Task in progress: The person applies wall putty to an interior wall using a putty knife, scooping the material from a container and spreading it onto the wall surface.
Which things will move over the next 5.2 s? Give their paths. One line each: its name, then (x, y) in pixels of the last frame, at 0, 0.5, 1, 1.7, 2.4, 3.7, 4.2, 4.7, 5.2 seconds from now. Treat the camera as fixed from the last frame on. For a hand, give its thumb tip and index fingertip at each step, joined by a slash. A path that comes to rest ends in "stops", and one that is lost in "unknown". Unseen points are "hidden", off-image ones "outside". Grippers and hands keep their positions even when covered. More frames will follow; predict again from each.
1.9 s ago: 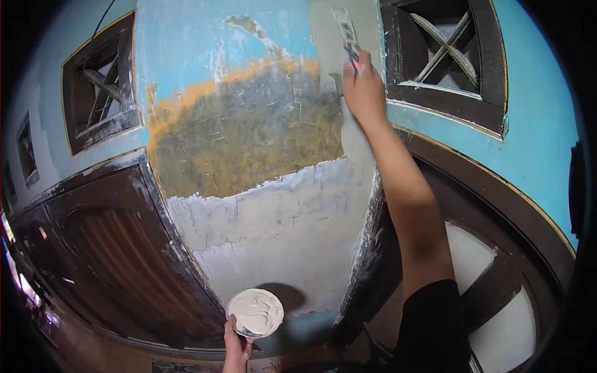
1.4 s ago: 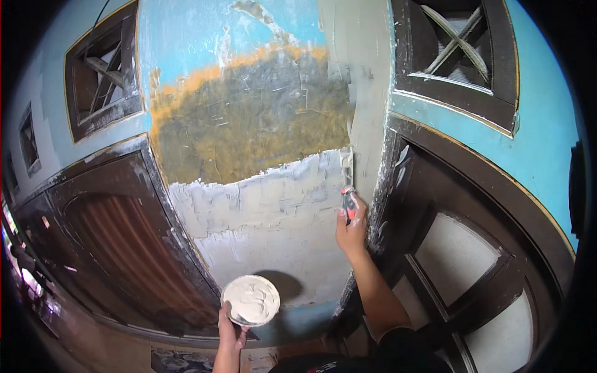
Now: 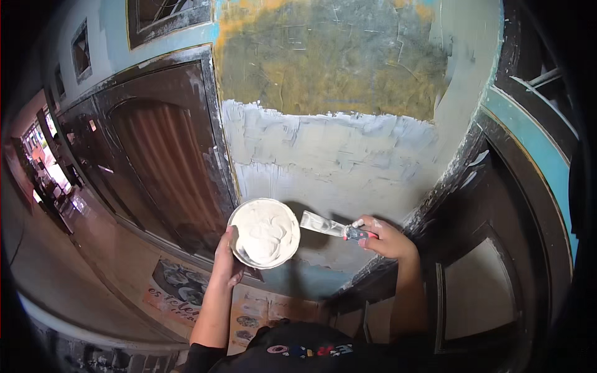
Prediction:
round white putty container: (264, 233) (269, 225) (279, 234) (273, 227) (267, 230) (256, 221) (268, 227) (269, 227) (274, 230)
putty knife with red and black handle: (341, 230) (334, 233) (319, 214) (303, 208) (305, 224) (332, 208) (438, 93) (441, 74) (425, 132)
left hand: (228, 225)/(246, 222) (237, 227)/(250, 220) (249, 225)/(264, 229) (241, 212)/(258, 215) (237, 214)/(253, 217) (225, 213)/(244, 211) (239, 217)/(257, 216) (241, 216)/(255, 216) (248, 218)/(264, 219)
right hand: (360, 241)/(354, 237) (356, 236)/(356, 225) (336, 220)/(341, 213) (321, 221)/(320, 207) (322, 227)/(320, 227) (346, 220)/(346, 205) (431, 116)/(436, 107) (437, 99)/(443, 91) (418, 155)/(432, 141)

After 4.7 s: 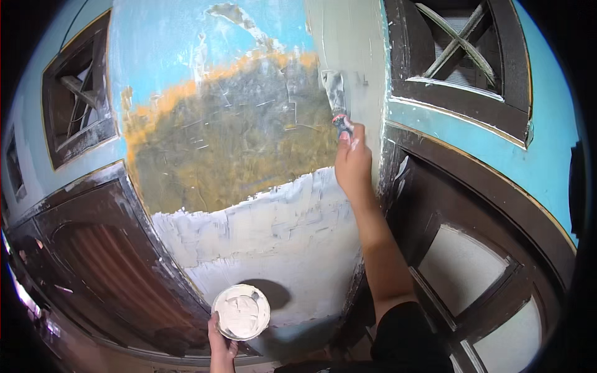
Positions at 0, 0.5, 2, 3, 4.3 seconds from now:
round white putty container: (241, 312) (247, 313) (235, 325) (245, 331) (255, 329)
putty knife with red and black handle: (339, 111) (342, 171) (338, 128) (355, 193) (365, 122)
left hand: (211, 313)/(223, 307) (218, 312)/(232, 307) (205, 326)/(220, 319) (214, 329)/(229, 323) (223, 326)/(239, 322)
right hand: (342, 137)/(345, 126) (344, 194)/(352, 176) (335, 162)/(345, 143) (357, 215)/(363, 195) (363, 152)/(371, 132)

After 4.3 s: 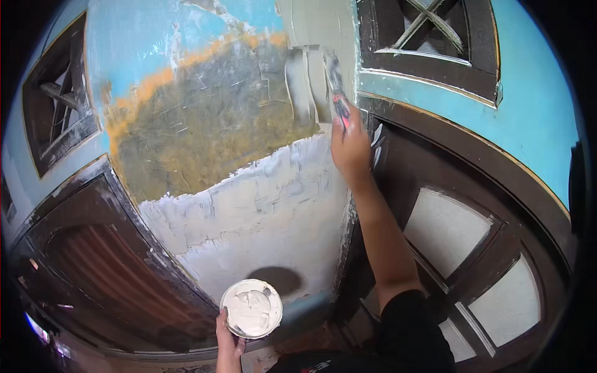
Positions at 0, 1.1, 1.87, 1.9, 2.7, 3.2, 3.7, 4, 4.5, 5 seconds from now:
round white putty container: (251, 309) (260, 305) (269, 305) (269, 306) (265, 306) (264, 303) (268, 302) (267, 303) (276, 304) (260, 310)
putty knife with red and black handle: (338, 94) (325, 119) (293, 88) (293, 95) (318, 177) (324, 185) (316, 195) (324, 150) (335, 158) (311, 86)
left hand: (220, 309)/(235, 304) (231, 308)/(244, 303) (240, 306)/(252, 301) (240, 307)/(251, 302) (237, 308)/(248, 303) (234, 305)/(247, 299) (240, 304)/(252, 299) (239, 306)/(251, 300) (251, 309)/(260, 304) (236, 315)/(248, 311)
right hand: (337, 123)/(344, 103) (323, 150)/(332, 126) (300, 126)/(306, 98) (298, 134)/(303, 106) (316, 199)/(321, 180) (319, 208)/(326, 190) (315, 218)/(323, 197) (320, 185)/(330, 164) (330, 193)/(341, 172) (313, 130)/(321, 101)

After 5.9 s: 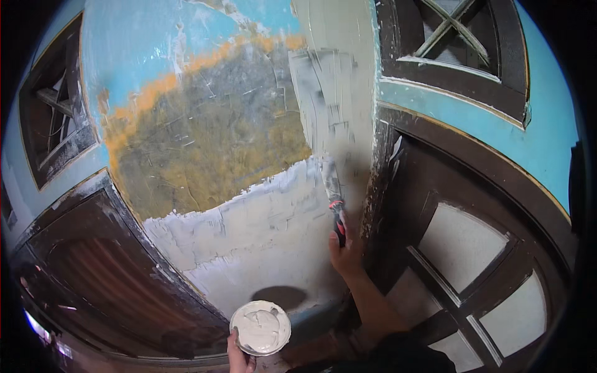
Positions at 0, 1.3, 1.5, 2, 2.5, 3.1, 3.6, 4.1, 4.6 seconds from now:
round white putty container: (260, 328) (260, 331) (265, 330) (269, 329) (271, 319) (254, 300) (238, 304) (246, 309) (261, 318)
putty knife with red and black handle: (335, 200) (327, 207) (311, 170) (314, 197) (323, 247) (320, 287) (290, 307) (280, 288) (267, 290)
left hand: (232, 329)/(245, 323) (232, 333)/(245, 327) (236, 332)/(250, 325) (242, 334)/(253, 325) (244, 324)/(254, 314) (233, 318)/(240, 306) (234, 328)/(229, 314) (227, 329)/(234, 319) (236, 325)/(245, 321)
right hand: (338, 228)/(345, 206) (323, 235)/(332, 214) (313, 211)/(320, 189) (317, 232)/(324, 211) (334, 268)/(334, 250) (345, 281)/(334, 270) (315, 299)/(314, 292) (292, 286)/(299, 275) (279, 284)/(281, 279)

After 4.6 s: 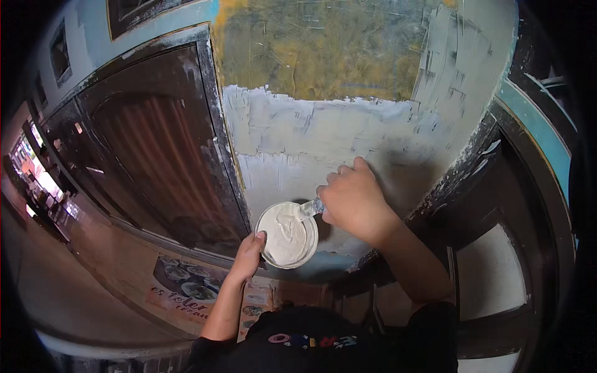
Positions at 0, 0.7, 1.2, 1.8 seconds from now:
round white putty container: (286, 235) (278, 226) (280, 228) (278, 233)
putty knife with red and black handle: (314, 207) (314, 205) (320, 225) (340, 218)
left hand: (260, 231)/(270, 231) (246, 219)/(261, 218) stops
right hand: (330, 207)/(334, 202) (332, 216)/(332, 203) (340, 224)/(331, 232) (362, 228)/(359, 214)

